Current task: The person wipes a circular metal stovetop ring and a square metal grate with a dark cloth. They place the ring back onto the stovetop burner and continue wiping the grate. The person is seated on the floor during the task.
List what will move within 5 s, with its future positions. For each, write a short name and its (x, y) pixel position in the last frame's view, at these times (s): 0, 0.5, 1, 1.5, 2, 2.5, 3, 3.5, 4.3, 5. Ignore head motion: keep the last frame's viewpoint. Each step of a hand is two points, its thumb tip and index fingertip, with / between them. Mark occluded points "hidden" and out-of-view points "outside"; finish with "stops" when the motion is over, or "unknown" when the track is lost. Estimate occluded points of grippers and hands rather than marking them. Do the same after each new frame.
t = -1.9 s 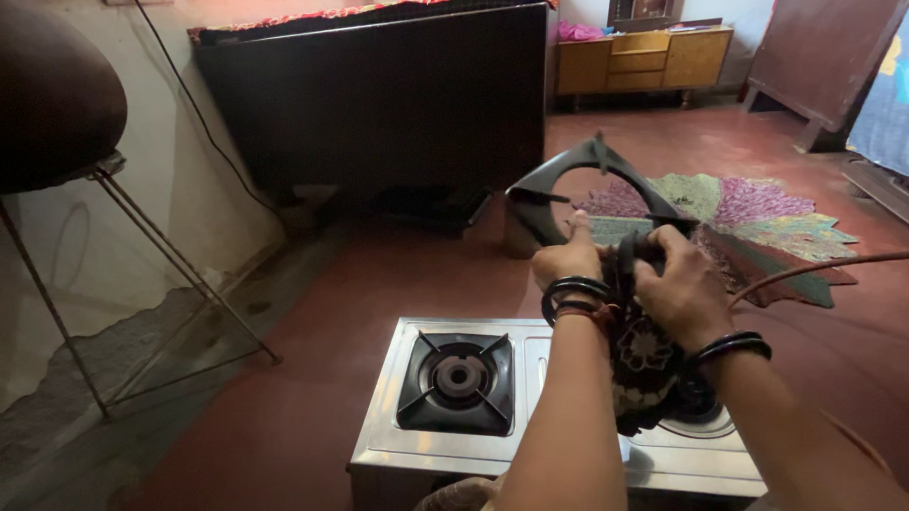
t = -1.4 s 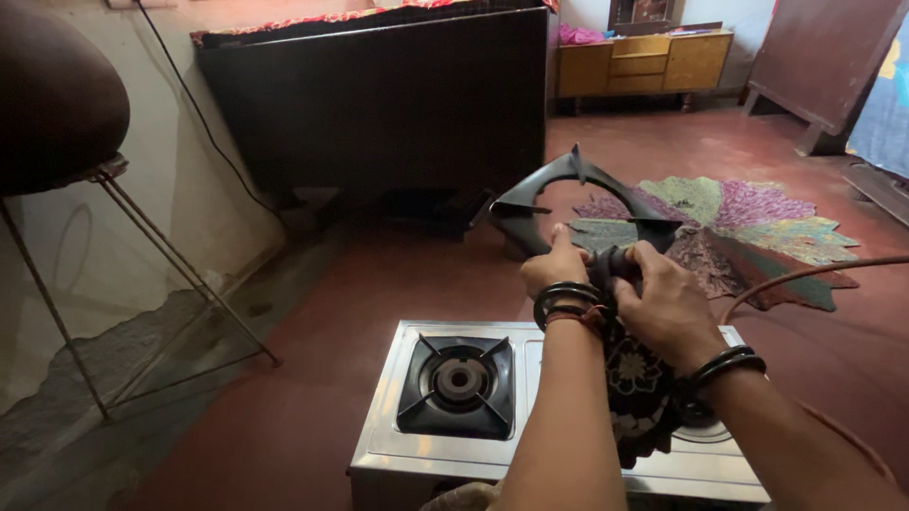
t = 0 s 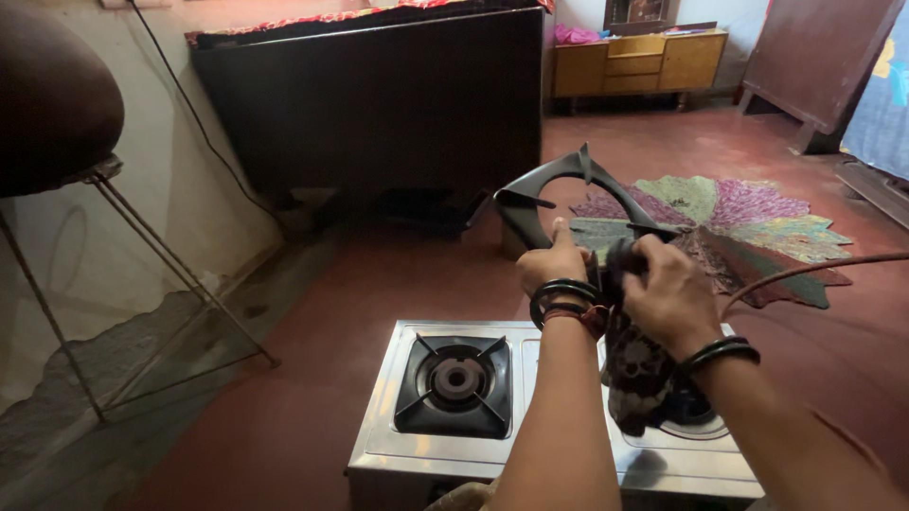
black square metal grate: (585, 217) (586, 214) (602, 233) (648, 209) (596, 221) (584, 218) (586, 209) (570, 201) (581, 205) (585, 211)
dark patterned cloth: (635, 341) (646, 327) (648, 353) (652, 334) (644, 337) (613, 311) (624, 310) (632, 313) (623, 312) (635, 324)
left hand: (563, 217)/(583, 256) (570, 214)/(593, 255) (586, 219)/(586, 258) (599, 205)/(603, 223) (546, 217)/(561, 233) (536, 215)/(554, 233) (542, 206)/(552, 226) (530, 208)/(547, 227) (537, 209)/(550, 226) (551, 211)/(558, 231)
right hand: (628, 275)/(636, 255) (650, 267)/(660, 242) (624, 319)/(632, 269) (622, 289)/(648, 249) (642, 285)/(646, 244) (617, 276)/(613, 245) (627, 262)/(626, 235) (624, 255)/(631, 224) (619, 265)/(624, 237) (628, 267)/(634, 240)

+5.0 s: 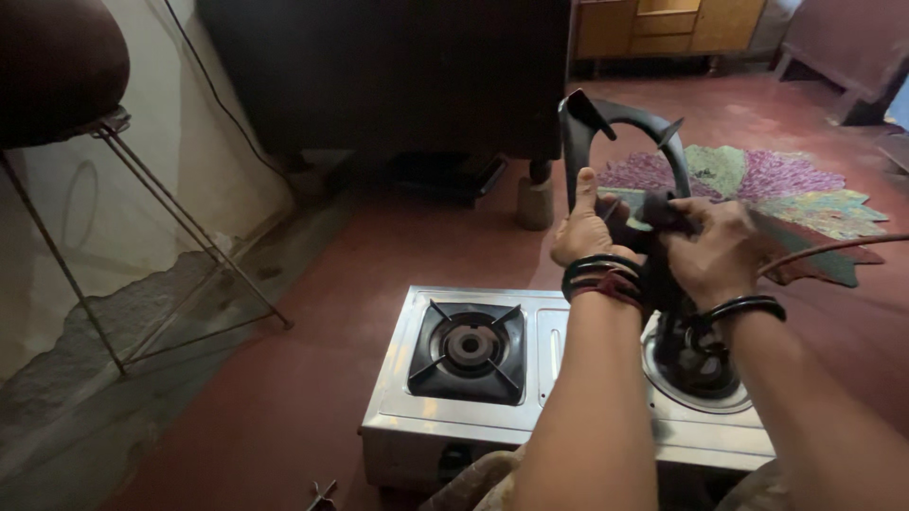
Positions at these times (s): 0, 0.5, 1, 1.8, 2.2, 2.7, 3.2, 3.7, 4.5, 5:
black square metal grate: (625, 170) (620, 174) (614, 165) (607, 169) (616, 166) (619, 157) (627, 204) (623, 217) stops
dark patterned cloth: (670, 295) (651, 299) (667, 282) (675, 264) (667, 293) (668, 283) (676, 286) (661, 309) (654, 310) (687, 284)
left hand: (588, 170)/(593, 192) (581, 171)/(588, 193) (563, 166)/(575, 185) (553, 173)/(571, 194) (563, 168)/(581, 193) (561, 158)/(578, 182) (561, 206)/(586, 204) (578, 221)/(592, 218) (580, 222)/(589, 220) (578, 224)/(584, 221)
right hand: (668, 233)/(677, 204) (629, 246)/(656, 216) (677, 236)/(685, 204) (705, 216)/(704, 217) (665, 223)/(686, 212) (675, 221)/(698, 205) (678, 215)/(705, 195) (633, 235)/(641, 211) (632, 234)/(644, 210) (699, 206)/(715, 200)

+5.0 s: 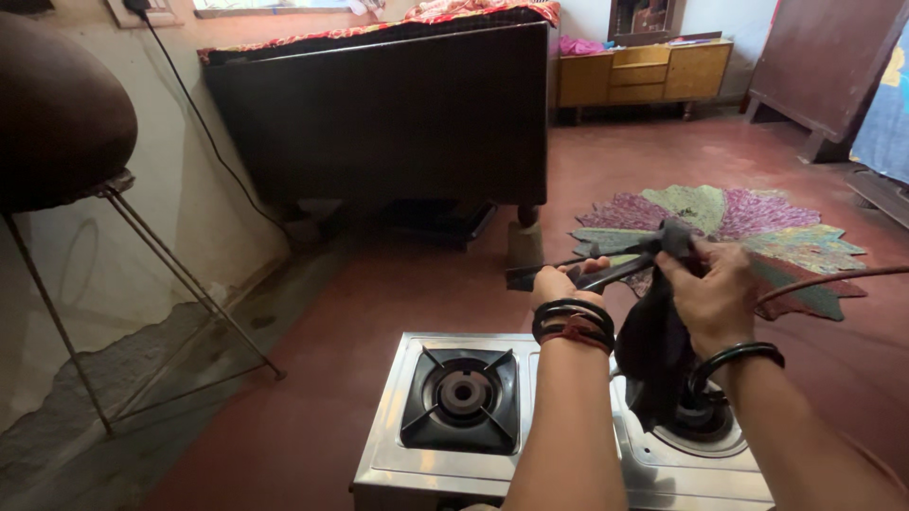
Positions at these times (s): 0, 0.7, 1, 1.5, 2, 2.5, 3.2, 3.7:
black square metal grate: (596, 265) (615, 252) (586, 256) (573, 254) (579, 264) (584, 265) (585, 272) (567, 276)
dark patterned cloth: (658, 329) (665, 328) (655, 327) (652, 374) (661, 379) (671, 379) (666, 389) (669, 394)
left hand: (555, 273)/(562, 269) (522, 236)/(569, 239) (557, 246)/(595, 251) (542, 249)/(587, 256) (558, 244)/(594, 265) (564, 244)/(599, 270) (564, 252)/(596, 275) (540, 250)/(577, 270)
right hand: (662, 256)/(676, 250) (666, 268)/(682, 248) (639, 274)/(649, 254) (627, 291)/(653, 261) (630, 295)/(639, 272) (628, 294)/(634, 271) (635, 302)/(629, 277) (632, 308)/(629, 288)

